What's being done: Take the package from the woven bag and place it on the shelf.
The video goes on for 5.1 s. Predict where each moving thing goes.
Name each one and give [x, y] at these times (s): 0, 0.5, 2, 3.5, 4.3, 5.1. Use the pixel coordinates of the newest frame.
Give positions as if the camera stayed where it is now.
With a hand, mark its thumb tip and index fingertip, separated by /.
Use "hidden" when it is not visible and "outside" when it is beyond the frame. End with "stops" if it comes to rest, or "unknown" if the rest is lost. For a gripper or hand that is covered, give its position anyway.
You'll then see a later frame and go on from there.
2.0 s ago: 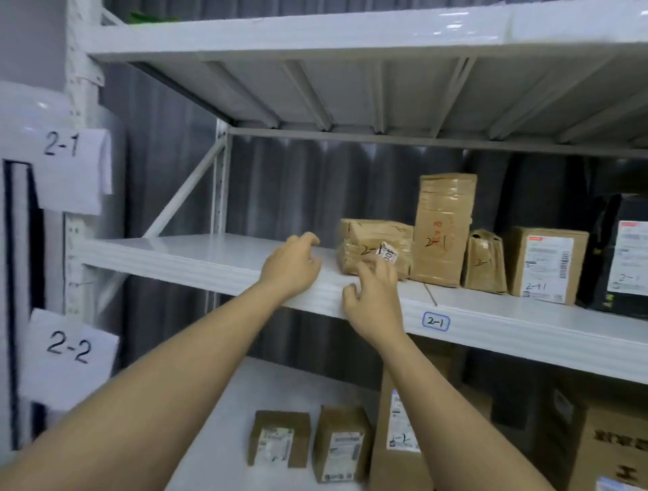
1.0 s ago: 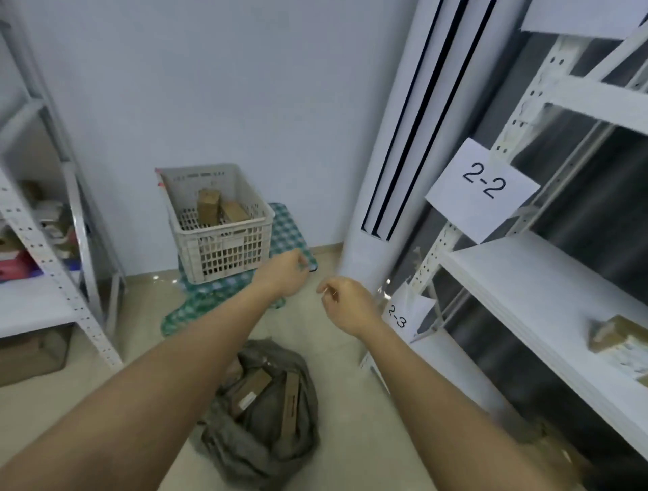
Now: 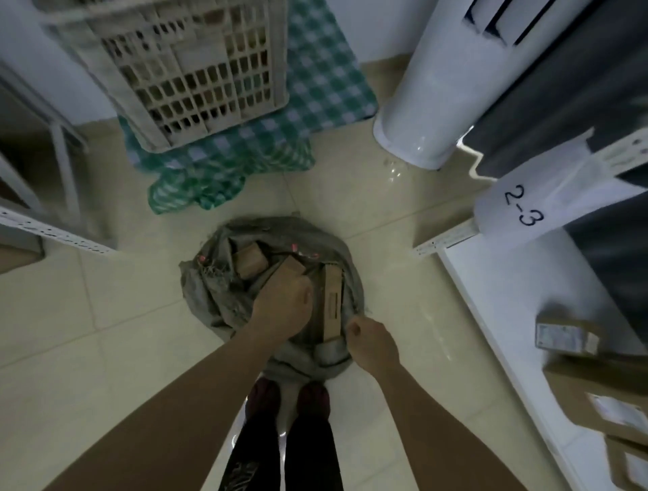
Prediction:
flat cardboard box with green stripe: [332, 302] [331, 301] [331, 252] [521, 98] outside hidden
left hand: [305, 284]/[305, 280] [306, 298]/[306, 298] [318, 229]/[310, 187] unknown
right hand: [353, 325]/[349, 337] [327, 310]/[334, 304] [354, 289]/[373, 244] unknown

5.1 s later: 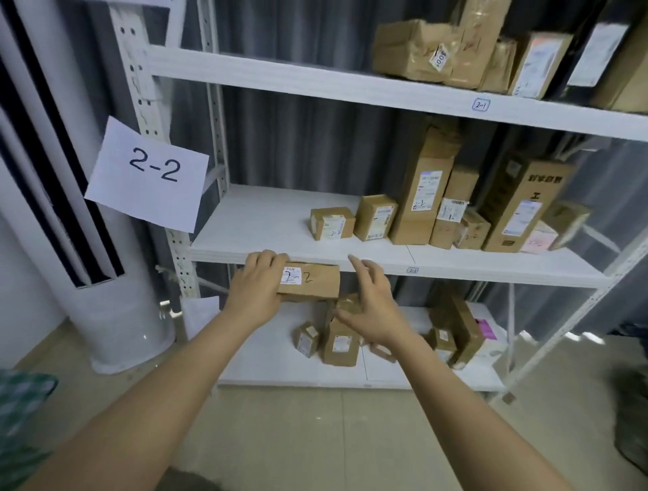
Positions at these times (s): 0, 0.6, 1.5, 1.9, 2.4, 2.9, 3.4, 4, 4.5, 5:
flat cardboard box with green stripe: [307, 281] [292, 255] [284, 241] [286, 240] [288, 231] [295, 218] [296, 209] [284, 221] [284, 221] hidden
left hand: [278, 289]/[284, 256] [280, 244]/[265, 232] [230, 240]/[235, 240] [240, 239]/[243, 240] [244, 235]/[247, 236] [246, 229]/[247, 230] [244, 238]/[244, 239] [238, 309]/[235, 311] outside outside
right hand: [334, 309]/[349, 253] [325, 263]/[312, 235] [289, 261]/[280, 237] [290, 259]/[280, 238] [274, 243]/[279, 231] [283, 229]/[288, 221] [276, 229]/[273, 216] [270, 296]/[262, 299] [208, 464]/[209, 468] outside

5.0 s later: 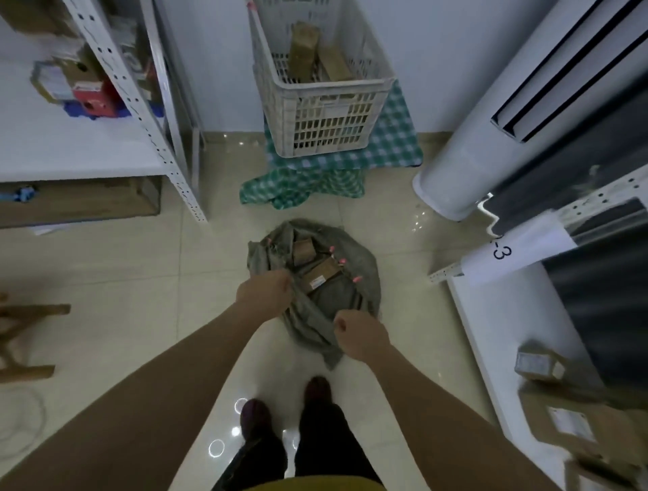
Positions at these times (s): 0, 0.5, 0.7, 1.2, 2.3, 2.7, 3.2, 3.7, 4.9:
long narrow taped cardboard box: [320, 274] [320, 274] [320, 274] [320, 274] [320, 274] [321, 276] [322, 279] [315, 292] [319, 274]
left hand: [286, 280]/[287, 281] [271, 208]/[271, 213] [274, 203]/[272, 210] [269, 239]/[267, 242] [279, 296]/[286, 291] [281, 294]/[290, 285] [291, 294]/[298, 279] [299, 295]/[315, 279] [299, 269]/[308, 264]
right hand: [340, 319]/[338, 327] [312, 234]/[307, 244] [311, 227]/[306, 233] [289, 266]/[289, 267] [279, 299]/[282, 302] [294, 280]/[319, 282] [306, 281]/[322, 289] [308, 278]/[312, 288] [304, 281]/[320, 265]

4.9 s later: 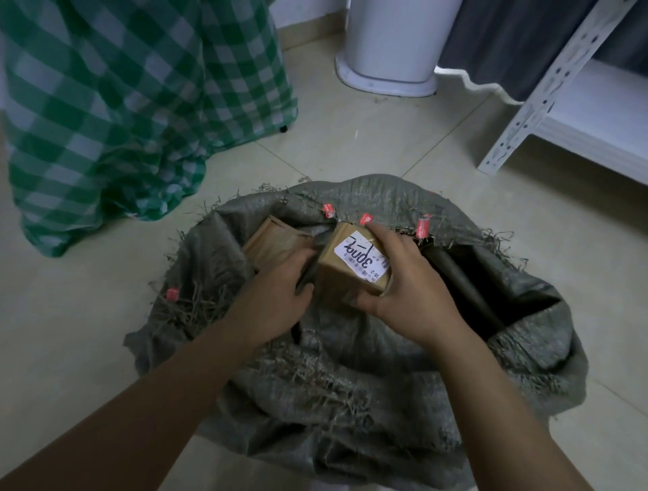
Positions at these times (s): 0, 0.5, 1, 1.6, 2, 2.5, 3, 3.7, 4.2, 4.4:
long narrow taped cardboard box: [353, 265] [374, 284] hidden hidden hidden hidden hidden hidden hidden hidden
left hand: [310, 282]/[322, 250] [291, 244]/[300, 250] unknown
right hand: [354, 296]/[365, 219] [379, 275]/[400, 213] unknown

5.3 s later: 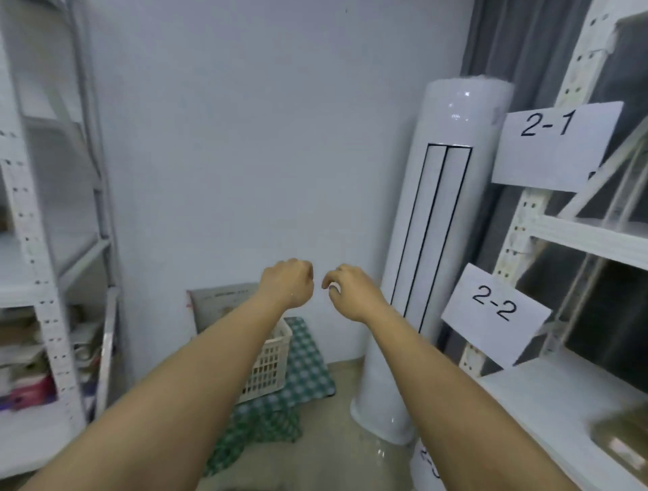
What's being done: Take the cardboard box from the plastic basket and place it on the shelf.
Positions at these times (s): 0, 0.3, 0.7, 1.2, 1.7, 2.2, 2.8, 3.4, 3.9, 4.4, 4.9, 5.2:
cardboard box with teal label: hidden hidden hidden hidden [258, 350] [258, 350] [262, 344] [235, 303] [229, 274] [225, 255] [219, 246] [223, 247]
left hand: [304, 273]/[308, 272] [224, 291]/[227, 294] [209, 313]/[213, 318] [191, 339]/[194, 339] [177, 338]/[177, 345] [195, 325]/[199, 329] [198, 343]/[194, 348] [218, 325]/[225, 321] [231, 273]/[233, 278] [223, 242]/[229, 255] [220, 241]/[222, 246] [216, 241]/[218, 243]
right hand: [334, 283]/[323, 283] [255, 301]/[250, 302] [246, 328]/[240, 331] [235, 357]/[232, 358] [191, 349]/[188, 348] [222, 333]/[221, 333] [243, 364]/[251, 363] [240, 311]/[246, 312] [248, 266]/[250, 274] [237, 256]/[236, 261] [214, 248]/[229, 245] [223, 253]/[232, 252]

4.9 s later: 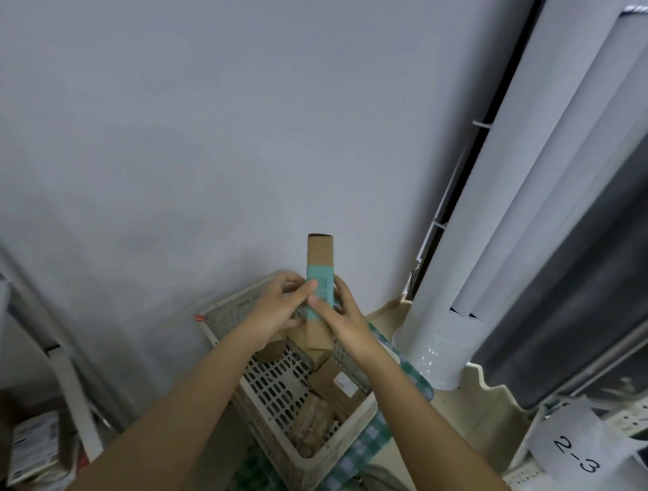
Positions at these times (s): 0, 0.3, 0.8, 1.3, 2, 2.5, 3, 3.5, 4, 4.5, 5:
cardboard box with teal label: [320, 291] [324, 288] [323, 291] [299, 380] outside outside outside outside outside outside outside
left hand: [315, 278]/[311, 279] [304, 276]/[298, 273] [311, 287]/[304, 275] [296, 379]/[278, 360] outside outside outside outside outside outside outside
right hand: [308, 296]/[320, 272] [325, 299]/[329, 285] [334, 309]/[340, 295] [361, 404]/[355, 402] outside outside outside outside outside outside outside

